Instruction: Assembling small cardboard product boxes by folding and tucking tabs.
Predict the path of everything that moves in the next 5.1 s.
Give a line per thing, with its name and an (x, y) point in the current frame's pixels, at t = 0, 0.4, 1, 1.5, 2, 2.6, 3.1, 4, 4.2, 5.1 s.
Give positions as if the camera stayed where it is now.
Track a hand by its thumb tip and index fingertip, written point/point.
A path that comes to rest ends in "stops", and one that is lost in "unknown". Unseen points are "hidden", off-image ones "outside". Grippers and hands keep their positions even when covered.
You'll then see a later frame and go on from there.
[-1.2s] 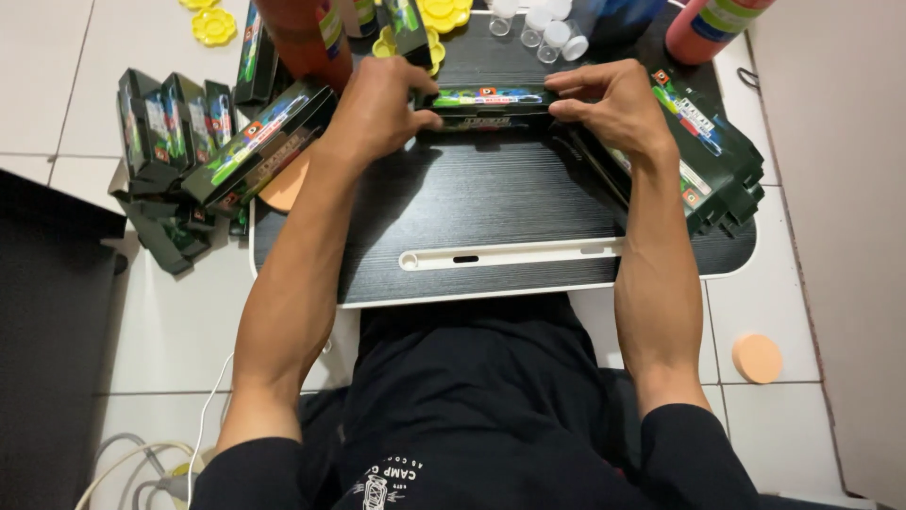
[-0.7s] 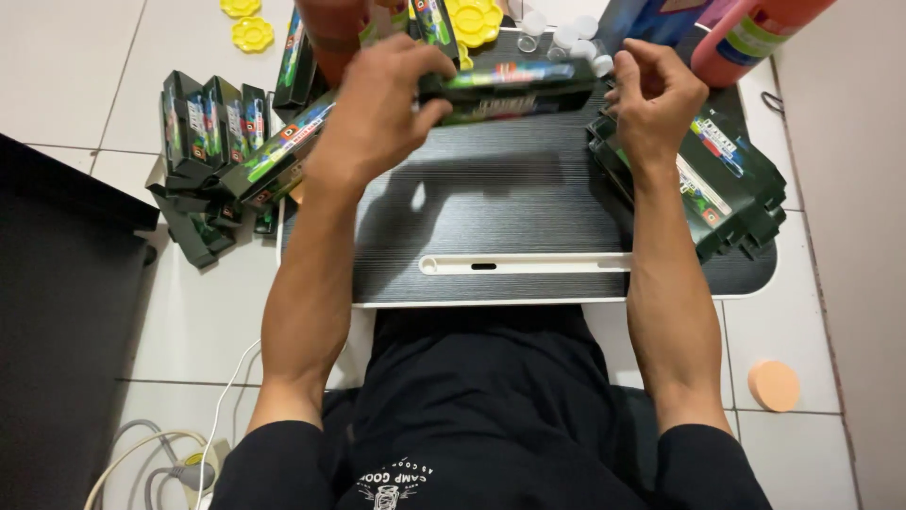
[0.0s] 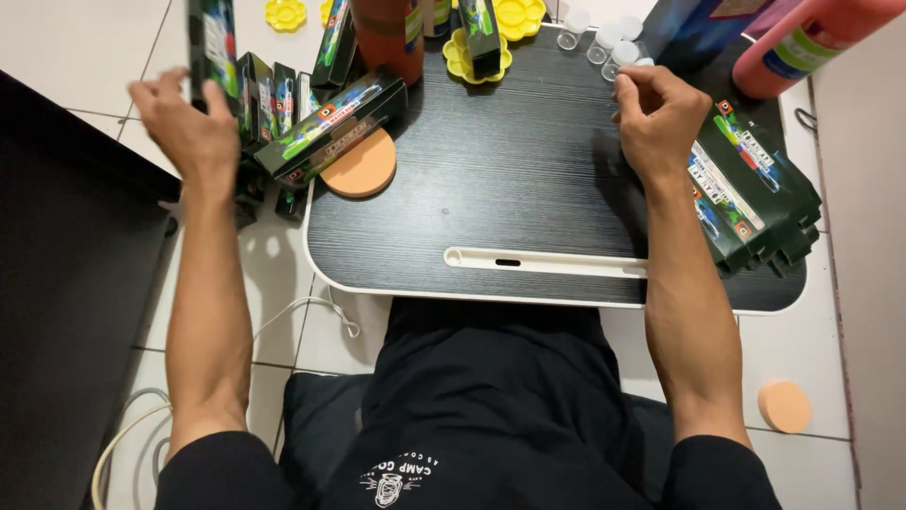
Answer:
assembled dark green printed box: (214, 50) (227, 93) stops
flat green-and-white cardboard box blank: (739, 181) (739, 181) (739, 181) (739, 181) (734, 166) (738, 164) (732, 163) (686, 74) (597, 101) (547, 128)
left hand: (203, 83)/(183, 73) (168, 38)/(128, 42) (554, 152)/(550, 142) (535, 153)/(530, 146) (537, 154)/(531, 146) (534, 156)/(530, 147) (535, 155)/(529, 147) (553, 109)/(546, 72) (510, 93)/(514, 62) (552, 197)/(545, 194)
right hand: (621, 75)/(615, 77) (615, 81)/(609, 84) (601, 98)/(602, 92) (657, 202)/(689, 158) (678, 178)/(687, 196) (660, 200)/(686, 180) (696, 188)/(687, 178) (743, 87)/(778, 76) (666, 100)/(673, 98) (587, 193)/(599, 168)

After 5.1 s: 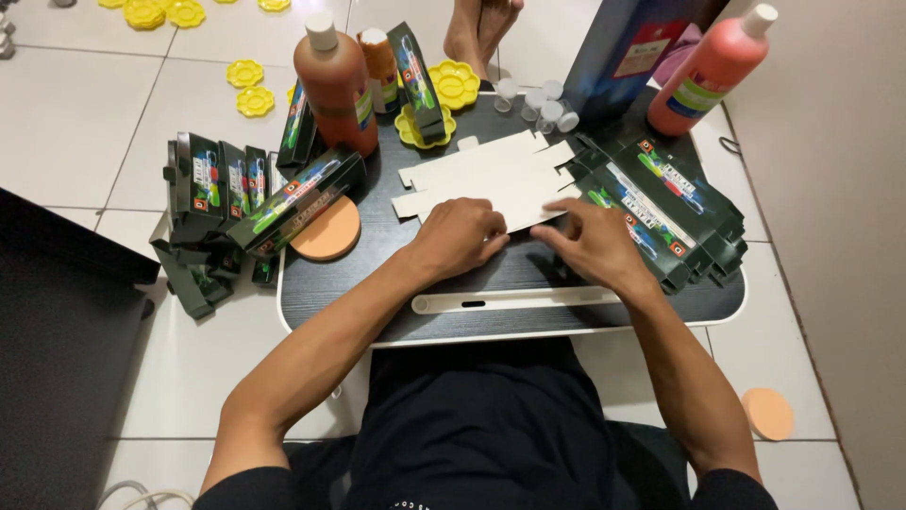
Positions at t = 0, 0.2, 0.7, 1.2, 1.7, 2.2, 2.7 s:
left hand: (505, 239)/(498, 236) (494, 233)/(494, 233) (483, 232)/(487, 223) stops
right hand: (534, 232)/(542, 209) (533, 230)/(532, 212) (517, 217)/(517, 211) (514, 222)/(517, 218) (519, 227)/(523, 220) (513, 219)/(517, 216) (519, 224)/(534, 217)

